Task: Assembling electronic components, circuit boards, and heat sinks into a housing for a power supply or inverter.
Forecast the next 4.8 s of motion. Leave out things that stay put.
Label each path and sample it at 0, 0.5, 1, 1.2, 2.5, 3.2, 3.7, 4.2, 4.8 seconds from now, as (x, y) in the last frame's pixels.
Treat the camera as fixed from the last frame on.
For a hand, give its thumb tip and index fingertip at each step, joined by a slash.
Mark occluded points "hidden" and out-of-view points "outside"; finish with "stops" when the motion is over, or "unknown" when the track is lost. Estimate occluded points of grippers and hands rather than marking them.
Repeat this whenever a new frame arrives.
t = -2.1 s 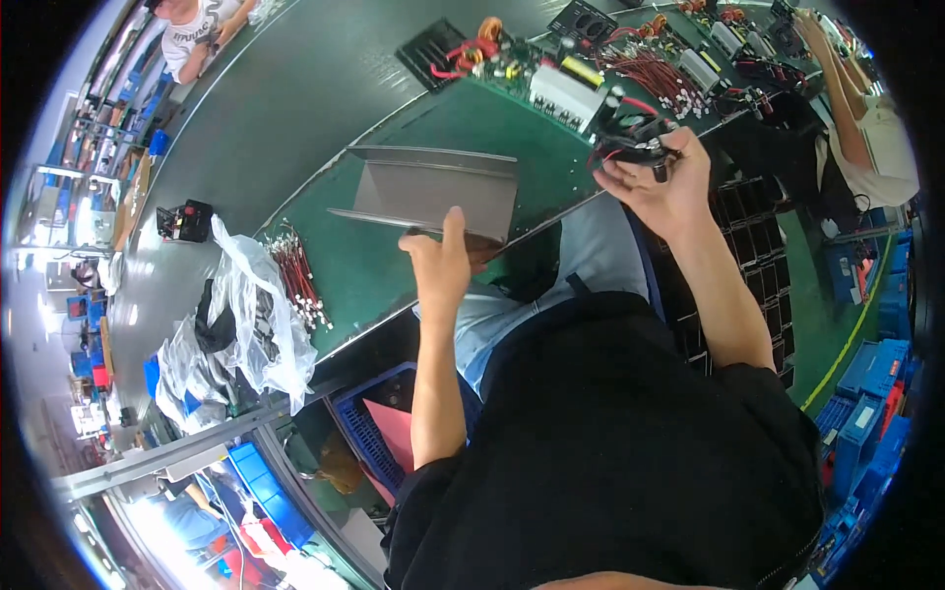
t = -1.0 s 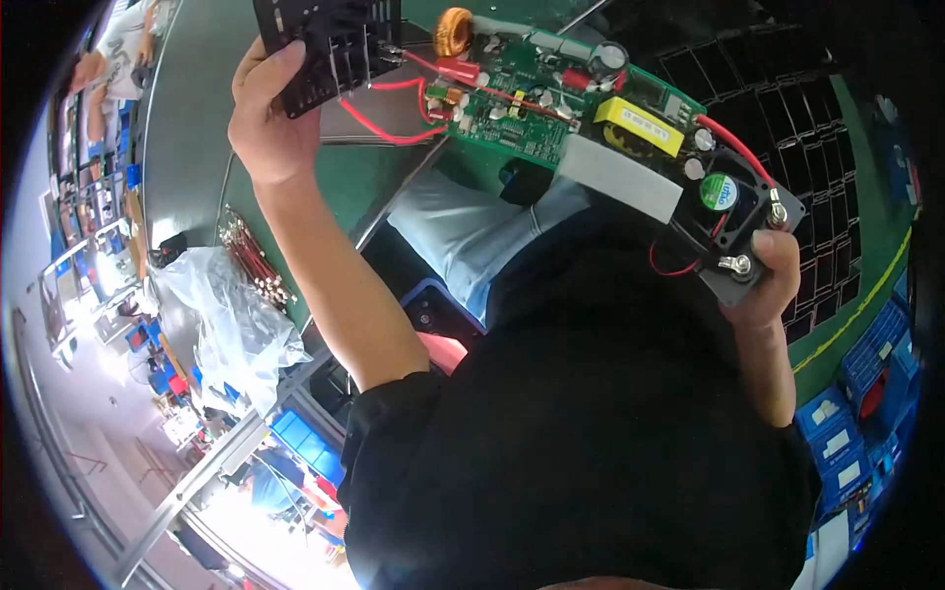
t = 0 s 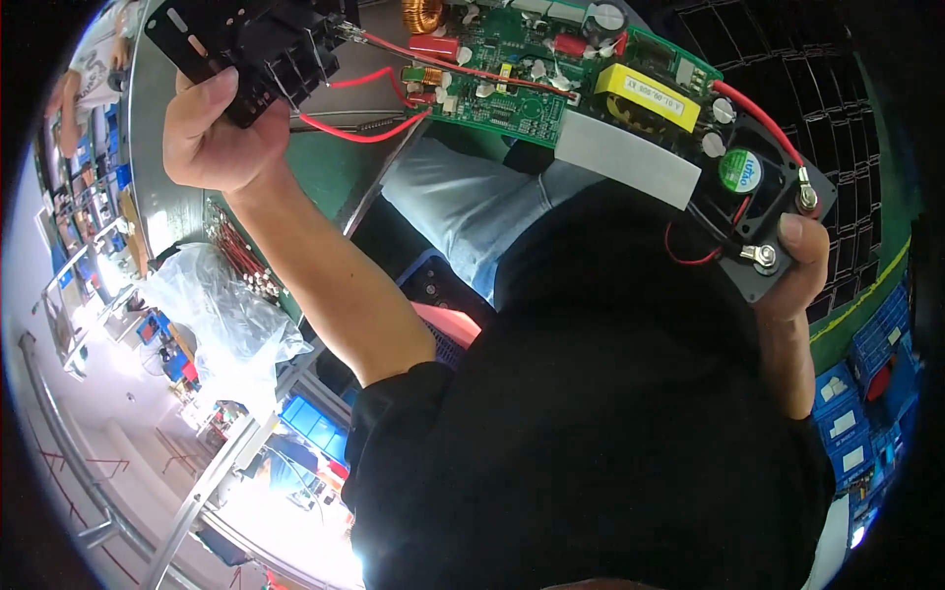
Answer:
green circuit board assembly with fan and black end panels: (554, 86) (552, 72) (542, 86) (543, 79) (543, 70) (508, 84) (513, 63) (418, 3) (406, 23)
gray ribbed aluminum housing: (376, 66) (376, 66) (376, 66) (376, 66) (376, 66) (304, 154) (308, 119) (279, 133) (254, 143)
left hand: (172, 116)/(182, 18) (201, 106)/(181, 39) (231, 96)/(199, 50) (240, 80)/(210, 40) (204, 170)/(224, 100) (216, 129)/(211, 138) (208, 138)/(212, 134) (220, 191)/(228, 198) (238, 162)/(222, 171)
right hand: (789, 219)/(733, 135) (805, 215)/(749, 135) (804, 219)/(747, 138) (808, 210)/(746, 124) (778, 231)/(726, 156) (754, 187)/(692, 120) (755, 161)/(691, 98) outside (337, 4)/outside

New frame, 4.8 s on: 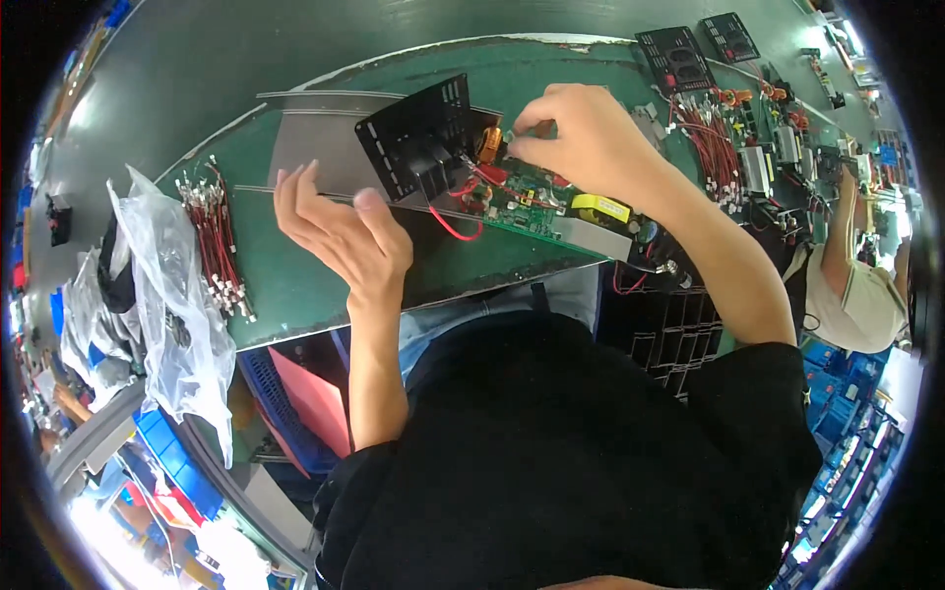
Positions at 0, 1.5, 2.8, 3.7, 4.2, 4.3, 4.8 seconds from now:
green circuit board assembly with fan and black end panels: (549, 204) (528, 204) (542, 195) (538, 197) (538, 197) (537, 196) (553, 191)
left hand: (370, 185)/(313, 158) (385, 177)/(347, 157) (381, 173)/(352, 160) (373, 174)/(354, 160) (378, 169)/(345, 155) (379, 167)/(344, 155) (277, 159)/(238, 182)
right hand: (524, 141)/(528, 132) (518, 154)/(523, 153) (568, 142)/(544, 122) (535, 158)/(539, 148) (532, 159)/(529, 149) (534, 161)/(529, 148) (706, 221)/(706, 211)

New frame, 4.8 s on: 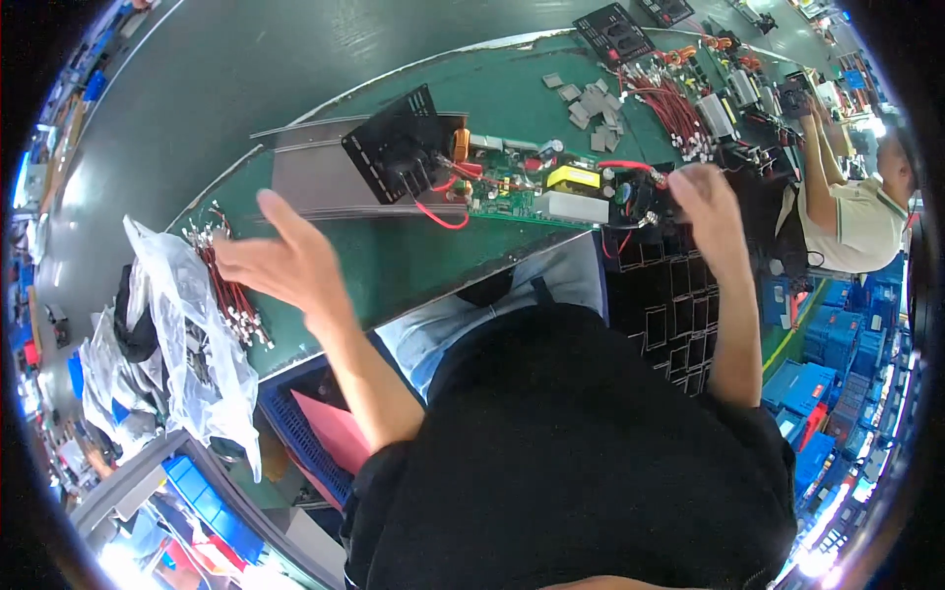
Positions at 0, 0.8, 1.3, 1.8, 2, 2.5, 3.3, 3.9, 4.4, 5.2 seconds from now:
green circuit board assembly with fan and black end panels: (529, 183) (512, 184) (500, 188) (504, 178) (507, 177) (519, 169) (395, 130) outside hidden hidden
gray ribbed aluminum housing: (337, 174) (337, 174) (344, 184) (359, 159) (367, 148) (367, 148) (365, 136) outside hidden hidden
left hand: (274, 197)/(241, 227) (334, 182)/(308, 207) (423, 197)/(415, 222) (429, 190)/(415, 195) (438, 189)/(427, 185) (329, 162)/(301, 171) (252, 126)/(259, 123) (374, 276)/(367, 269) (434, 223)/(413, 210) (485, 222)/(453, 204)
right hand: (674, 171)/(674, 164) (629, 211)/(610, 208) (616, 219)/(600, 213) (614, 226)/(604, 231) (613, 230)/(604, 234) (615, 226)/(605, 228) (495, 206)/(481, 180) (285, 18)/(301, 5) (781, 191)/(782, 184) (620, 337)/(621, 322)

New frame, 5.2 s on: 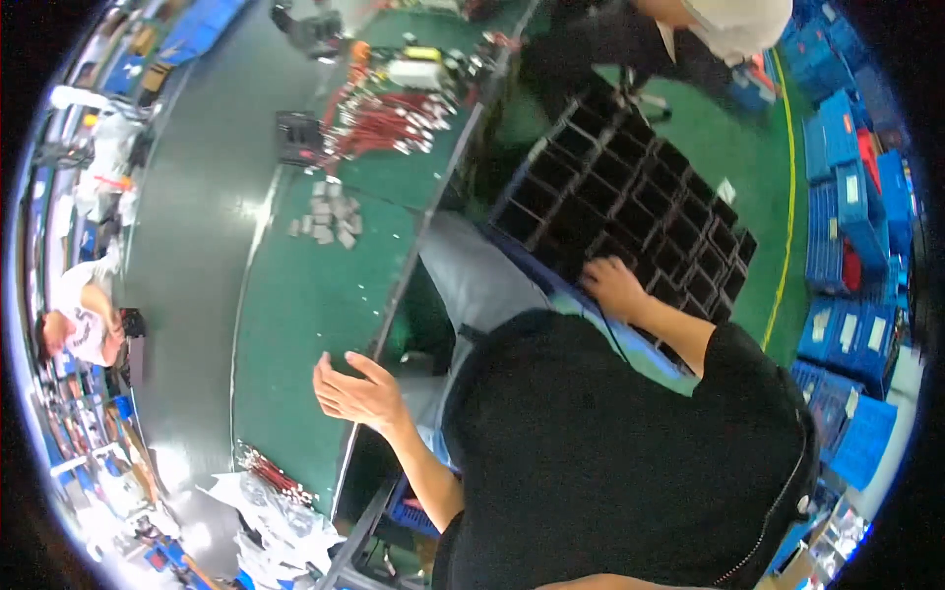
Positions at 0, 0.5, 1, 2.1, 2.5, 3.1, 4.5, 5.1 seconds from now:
gray ribbed aluminum housing: hidden (637, 256) (272, 343) (238, 347) (265, 337) (252, 335) (243, 364) (246, 397)
left hand: (347, 354)/(325, 358) (369, 355)/(349, 349) (319, 361)/(317, 341) (314, 397)/(248, 412) (334, 380)/(259, 397) (330, 383)/(259, 401) (304, 401)/(261, 408) (283, 404)/(273, 395)
right hand: (596, 292)/(588, 278) (657, 229)/(656, 222) (371, 350)/(337, 348) (303, 341)/(310, 326) (270, 315)/(272, 299) (271, 322)/(271, 309) (290, 363)/(265, 324) (320, 415)/(270, 359)

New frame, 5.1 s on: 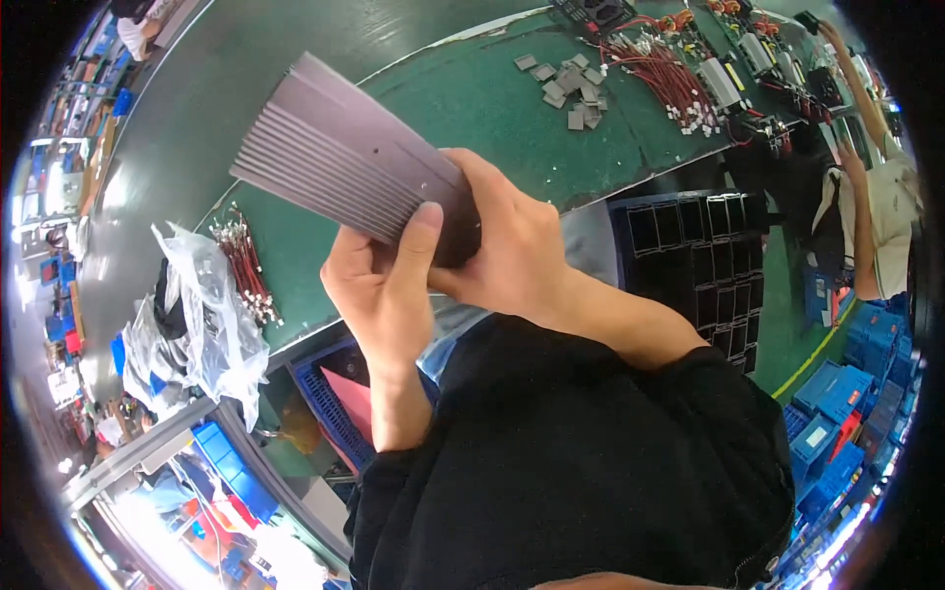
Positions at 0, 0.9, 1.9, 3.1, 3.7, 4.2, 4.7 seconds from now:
gray ribbed aluminum housing: (362, 162) (302, 328) (303, 343) (319, 309) (345, 303) (428, 138) (393, 211)
left hand: (423, 210)/(409, 189) (356, 391)/(330, 350) (334, 379)/(314, 354) (352, 322)/(350, 303) (358, 325)/(355, 308) (344, 292)/(305, 248) (380, 250)/(373, 236)
right hand: (425, 252)/(452, 149) (373, 359)/(316, 328) (383, 352)/(316, 360) (367, 338)/(331, 293) (397, 311)/(326, 300) (462, 157)/(445, 87) outside

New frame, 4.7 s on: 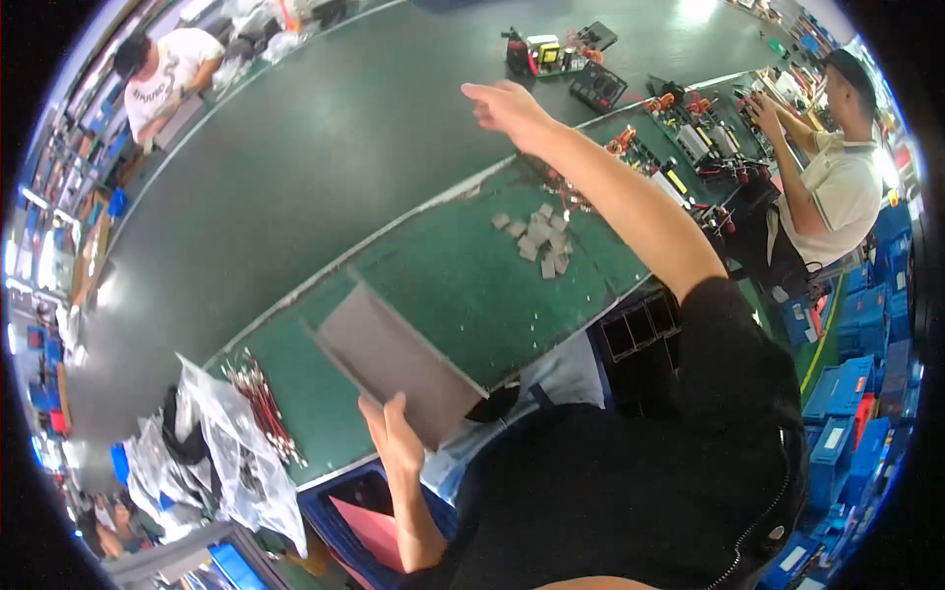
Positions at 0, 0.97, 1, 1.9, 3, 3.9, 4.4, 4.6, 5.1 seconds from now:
gray ribbed aluminum housing: (396, 358) (318, 375) (361, 407) stops
green circuit board assembly with fan and black end panels: (555, 56) (408, 222) (405, 234) (415, 275) (409, 281) (395, 299) (397, 304) (397, 305) (402, 298)
left hand: (394, 398)/(383, 384) (361, 342)/(348, 319) (361, 330)/(349, 316) (336, 279)/(313, 259) (331, 265)/(309, 261) (334, 267)/(319, 275) (336, 265)/(320, 271) (337, 264)/(323, 270) (330, 268)/(316, 268)
right hand: (467, 89)/(480, 98) (396, 289)/(387, 267) (395, 306)/(385, 281) (534, 287)/(533, 275) (487, 267)/(468, 256) (485, 265)/(475, 255) (478, 253)/(475, 240) (488, 230)/(485, 207) (553, 265)/(556, 249)

